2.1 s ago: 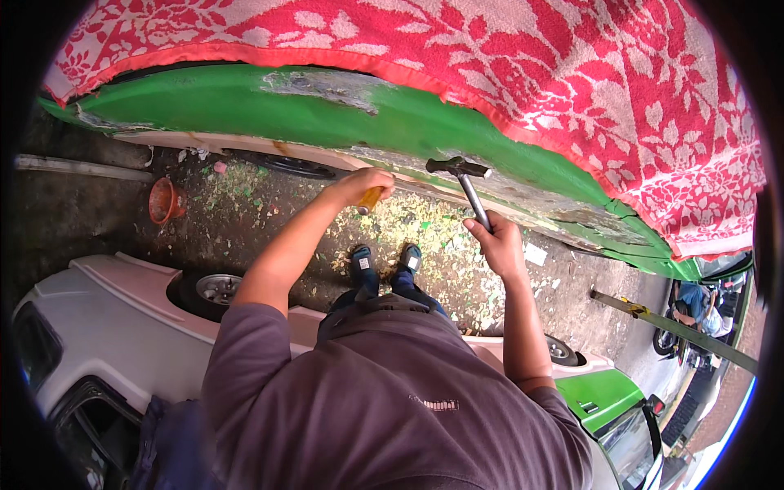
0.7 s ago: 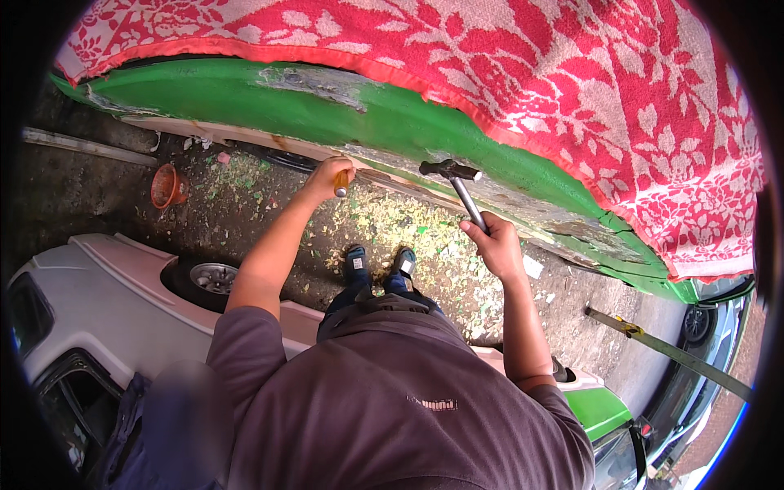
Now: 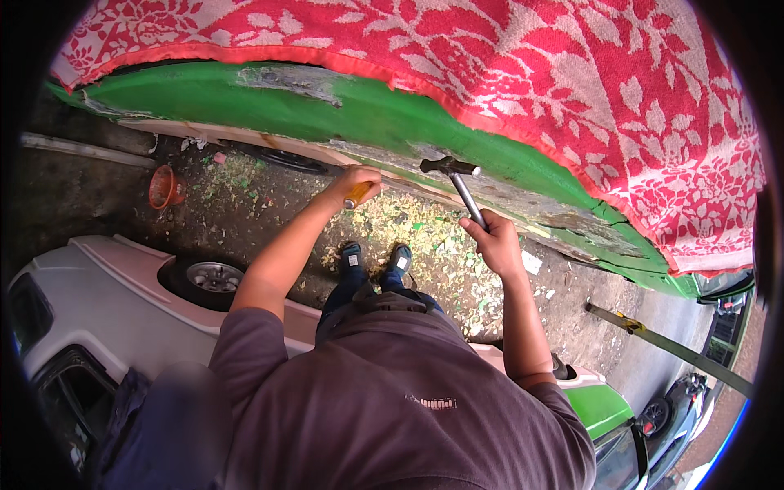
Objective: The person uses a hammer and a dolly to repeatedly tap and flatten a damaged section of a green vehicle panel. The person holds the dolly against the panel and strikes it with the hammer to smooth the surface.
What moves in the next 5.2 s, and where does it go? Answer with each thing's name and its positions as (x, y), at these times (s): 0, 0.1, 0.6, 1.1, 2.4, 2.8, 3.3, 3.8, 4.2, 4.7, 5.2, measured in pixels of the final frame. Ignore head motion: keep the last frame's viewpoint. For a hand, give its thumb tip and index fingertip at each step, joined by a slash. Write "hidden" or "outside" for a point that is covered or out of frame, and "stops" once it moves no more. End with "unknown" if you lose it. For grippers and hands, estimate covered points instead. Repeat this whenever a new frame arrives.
metal-handled hammer: (463, 191) (461, 192) (463, 195) (466, 196) (426, 174) (410, 175) (439, 189) (455, 197) (456, 188) (445, 183) (426, 178)
yellow-handled chisel: (359, 190) (383, 196) (384, 188) (365, 168) (321, 196) (354, 187) (380, 184) (354, 193) (330, 201) (316, 185) (309, 187)
left hand: (384, 186)/(376, 186) (400, 193)/(391, 191) (403, 186)/(396, 185) (392, 172)/(381, 173) (339, 185)/(323, 187) (369, 187)/(355, 184) (387, 188)/(376, 182) (365, 188)/(359, 185) (345, 191)/(335, 188) (334, 175)/(322, 175) (327, 175)/(316, 175)
right hand: (461, 221)/(474, 234) (460, 222)/(473, 234) (464, 226)/(478, 238) (465, 226)/(479, 239) (423, 208)/(437, 221) (403, 207)/(421, 223) (429, 218)/(443, 235) (447, 222)/(458, 239) (448, 216)/(460, 233) (438, 212)/(450, 228) (421, 208)/(434, 225)

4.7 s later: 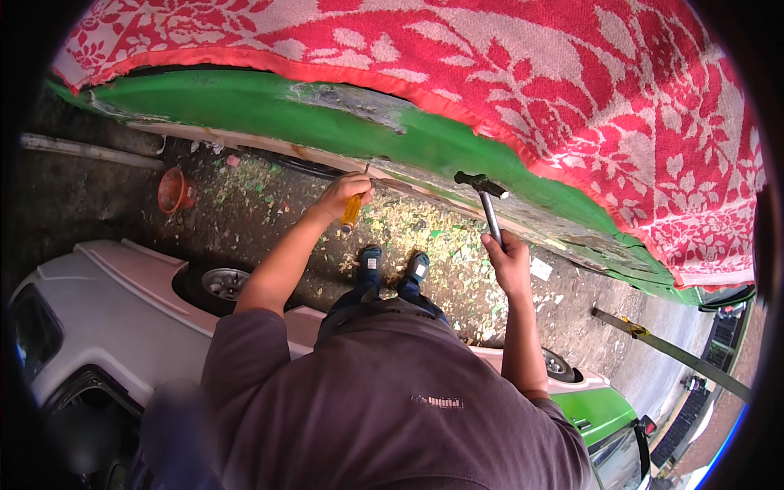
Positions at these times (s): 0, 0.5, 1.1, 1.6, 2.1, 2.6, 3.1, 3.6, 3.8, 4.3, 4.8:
metal-handled hammer: (488, 208) (472, 204) (455, 234) (425, 259) (425, 255) (413, 260) (429, 248) (442, 241) (450, 239) (468, 237) (469, 232)
yellow-handled chisel: (355, 202) (348, 204) (388, 197) (375, 207) (371, 213) (377, 202) (381, 197) (393, 196) (397, 192) (408, 189) (411, 196)
left hand: (373, 192)/(362, 192) (367, 192)/(355, 192) (385, 193)/(385, 190) (380, 203)/(378, 201) (371, 210)/(370, 207) (375, 200)/(374, 198) (378, 195)/(377, 193) (386, 194)/(385, 192) (390, 192)/(390, 191) (396, 189)/(395, 187) (399, 195)/(398, 192)
right hand: (482, 236)/(490, 251) (467, 233)/(476, 249) (458, 255)/(458, 265) (429, 273)/(435, 277) (430, 269)/(441, 277) (419, 275)/(430, 277) (436, 265)/(441, 271) (445, 256)/(450, 263) (452, 254)/(457, 265) (465, 253)/(461, 263) (469, 248)/(462, 264)

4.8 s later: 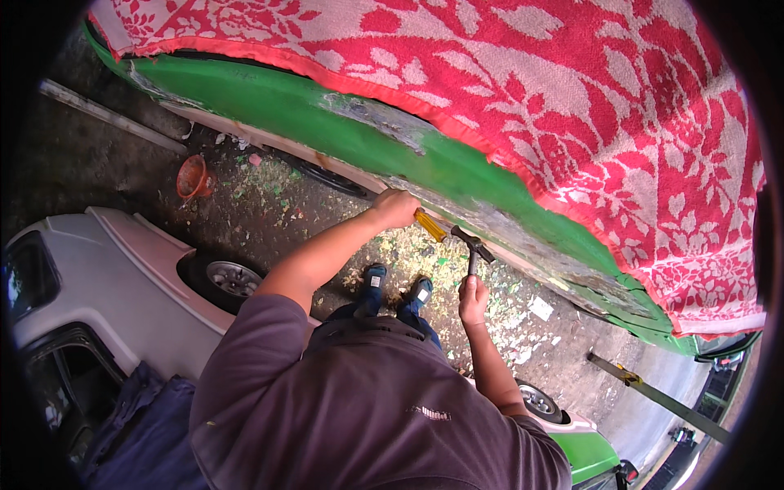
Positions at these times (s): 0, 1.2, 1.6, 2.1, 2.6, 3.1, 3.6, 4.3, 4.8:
metal-handled hammer: (474, 260) (474, 270) (444, 254) (479, 258) (517, 286) (565, 312) (605, 343) (623, 327) (639, 327)
yellow-handled chisel: (423, 218) (414, 211) (408, 200) (402, 205) (403, 215) (470, 273) (554, 302) (579, 289) (589, 278)
left hand: (411, 216)/(410, 213) (406, 210)/(405, 208) (399, 202)/(398, 200) (397, 205)/(397, 203) (417, 212)/(403, 213) (490, 272)/(477, 269) (567, 313)/(562, 308) (592, 293)/(582, 296) (599, 282)/(589, 286)
right hand: (472, 275)/(464, 291) (465, 280)/(456, 290) (449, 272)/(448, 285) (476, 279)/(468, 293) (515, 301)/(509, 313) (565, 326)/(557, 334) (600, 355)/(584, 362) (621, 339)/(612, 347) (636, 346)/(633, 339)

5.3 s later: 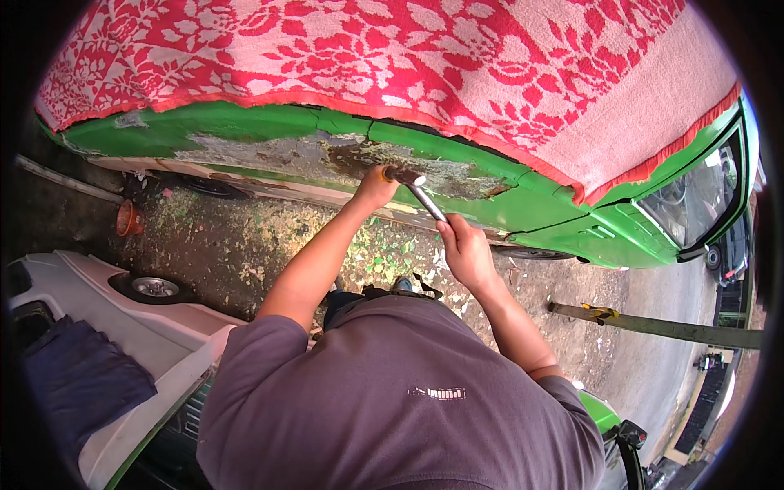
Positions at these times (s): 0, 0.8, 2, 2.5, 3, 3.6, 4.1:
metal-handled hammer: (424, 198) (424, 212) (431, 182) (428, 187) (505, 180) (480, 188) (491, 203)
yellow-handled chisel: (386, 176) (394, 217) (392, 171) (392, 175) (358, 169) (352, 165) (373, 167)
left hand: (403, 175)/(397, 181) (403, 207)/(399, 208) (405, 176)/(398, 179) (408, 177)/(397, 185) (375, 164)/(372, 174) (379, 163)/(379, 160) (398, 168)/(385, 168)
right hand: (441, 225)/(446, 225) (440, 237)/(444, 239) (451, 206)/(455, 212) (446, 207)/(452, 217) (508, 207)/(502, 223) (488, 216)/(482, 232) (497, 227)/(491, 243)

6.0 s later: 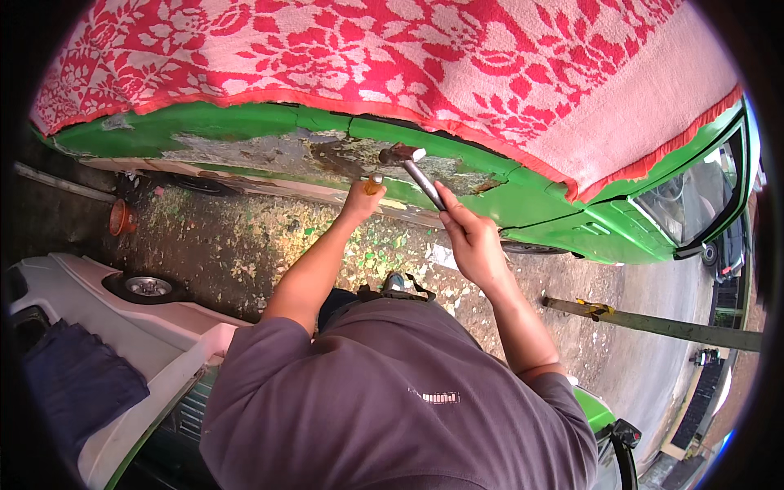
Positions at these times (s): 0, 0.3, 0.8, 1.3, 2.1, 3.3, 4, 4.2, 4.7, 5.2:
metal-handled hammer: (420, 180) (472, 160) (472, 163) (473, 161) (395, 164) (444, 152) (450, 153) stops
yellow-handled chisel: (372, 186) (348, 174) (355, 166) (356, 162) (373, 161) (348, 165) (357, 160) stops
left hand: (388, 185)/(376, 195) (372, 171)/(360, 180) (378, 167)/(363, 173) (378, 164)/(364, 171) (392, 165)/(385, 168) (371, 164)/(360, 174) (378, 166)/(365, 172) stops
right hand: (444, 219)/(441, 185) (477, 203)/(480, 172) (478, 205)/(480, 175) (479, 204)/(483, 173) (429, 199)/(419, 161) (460, 196)/(460, 163) stops

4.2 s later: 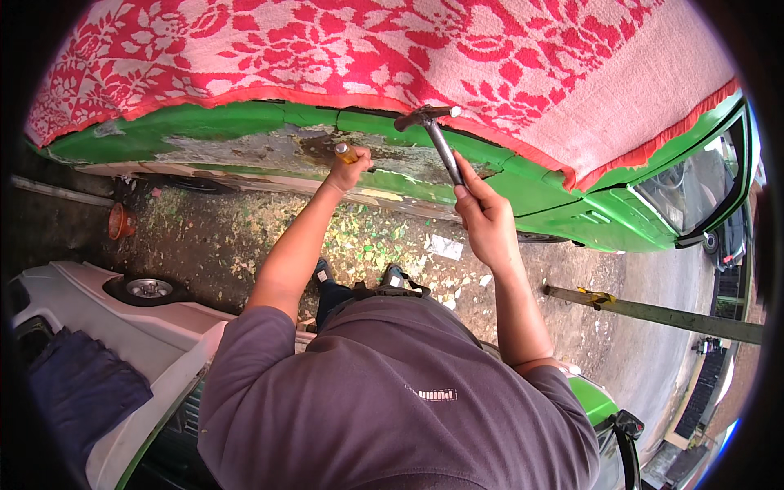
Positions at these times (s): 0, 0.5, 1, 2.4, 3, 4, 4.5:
metal-handled hammer: (442, 148) (439, 148) (439, 147) (396, 160) (396, 164) (403, 140) (390, 152)
yellow-handled chisel: (349, 154) (348, 152) (348, 154) (365, 155) stops
left hand: (368, 161)/(356, 167) (368, 161)/(356, 168) (371, 162)/(356, 168) (384, 162)/(374, 167) stops
right hand: (456, 190)/(456, 159) (455, 191)/(454, 160) (454, 189)/(453, 159) (432, 192)/(419, 154) (435, 197)/(420, 165) (432, 190)/(415, 149) (428, 186)/(413, 148)

